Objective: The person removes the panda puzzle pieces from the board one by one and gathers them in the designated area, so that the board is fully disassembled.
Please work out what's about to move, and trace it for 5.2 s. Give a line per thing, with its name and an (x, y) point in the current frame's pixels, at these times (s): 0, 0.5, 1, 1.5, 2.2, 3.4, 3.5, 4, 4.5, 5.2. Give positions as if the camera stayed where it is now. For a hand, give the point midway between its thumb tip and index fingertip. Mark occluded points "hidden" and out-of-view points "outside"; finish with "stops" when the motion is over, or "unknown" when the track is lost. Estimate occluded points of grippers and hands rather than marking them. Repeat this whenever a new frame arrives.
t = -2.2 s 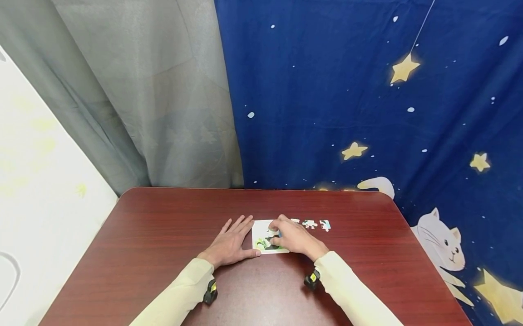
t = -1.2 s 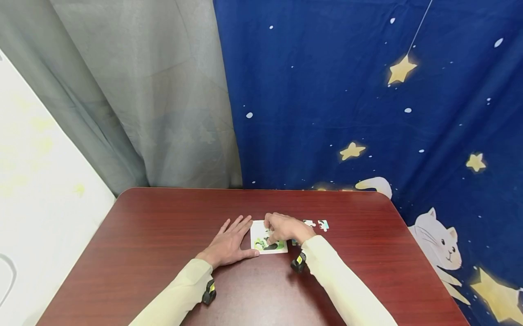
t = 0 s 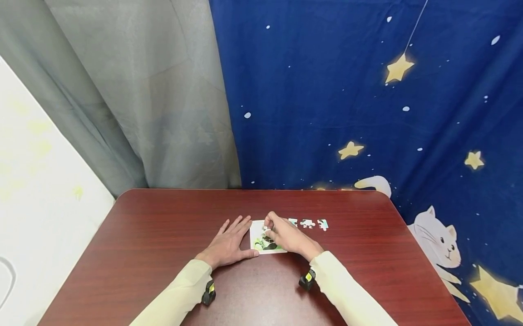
black and white panda body puzzle piece: (266, 235) (272, 234) (288, 239) (306, 238) (313, 239) stops
right hand: (261, 230) (268, 230) (283, 236) (303, 234) (310, 236) (308, 236) (306, 235) (289, 234) (275, 237) (274, 238)

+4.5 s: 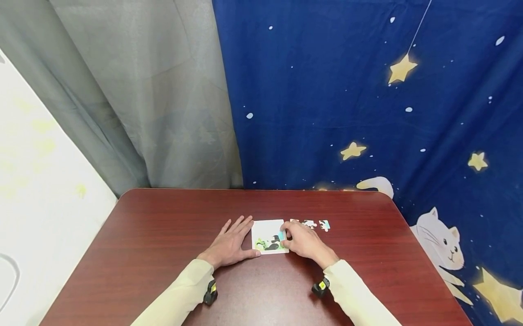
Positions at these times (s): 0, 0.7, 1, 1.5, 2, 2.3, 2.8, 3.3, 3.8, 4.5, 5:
blue and black edge puzzle piece: (279, 237) (280, 237) (280, 235) (281, 236) (283, 236) (290, 238) (309, 243) (324, 244) (331, 242) stops
right hand: (277, 238) (276, 238) (274, 237) (274, 242) (275, 242) (283, 245) (301, 248) (319, 246) (326, 242) (322, 240) (304, 238)

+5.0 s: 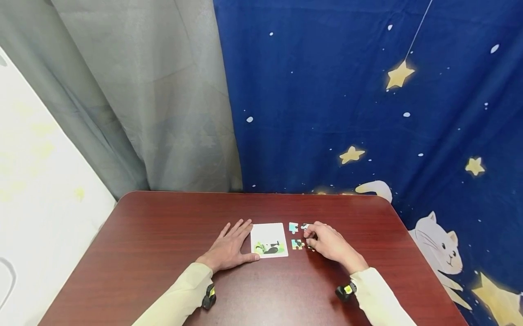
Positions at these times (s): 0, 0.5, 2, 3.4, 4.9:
yellow-green bamboo corner puzzle piece: (260, 249) (260, 249) (259, 249) (260, 249) (300, 263)
right hand: (303, 241) (272, 241) (254, 250) (254, 252) (294, 261)

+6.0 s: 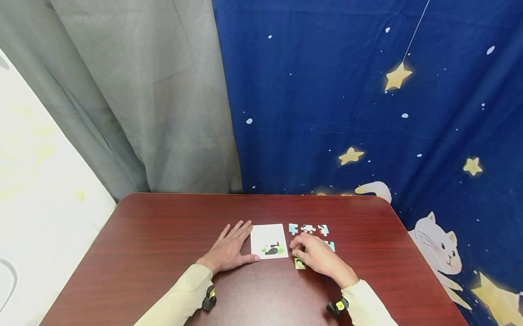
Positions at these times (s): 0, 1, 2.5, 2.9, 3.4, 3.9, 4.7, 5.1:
dark panda leg edge puzzle piece: (271, 251) (270, 251) (270, 249) (272, 250) (281, 252) (295, 253) (314, 263) (318, 264)
right hand: (288, 252) (267, 252) (269, 254) (272, 255) (279, 256) (292, 254) (310, 261) (315, 260)

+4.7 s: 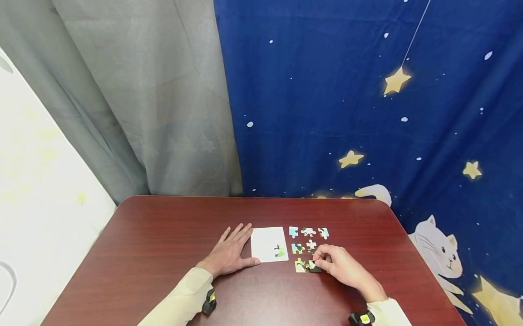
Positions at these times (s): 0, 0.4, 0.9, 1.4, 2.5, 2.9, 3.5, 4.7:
right hand: (311, 264) (315, 263) (311, 256) (292, 251) (271, 252) (272, 252) (271, 251) (282, 251)

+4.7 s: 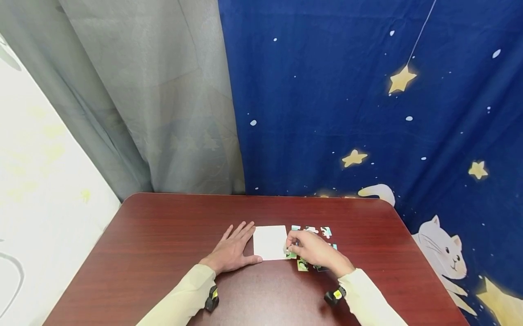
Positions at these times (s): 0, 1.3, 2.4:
green grass corner puzzle piece: (291, 254) (337, 264) (342, 267)
right hand: (284, 250) (330, 261) (332, 264)

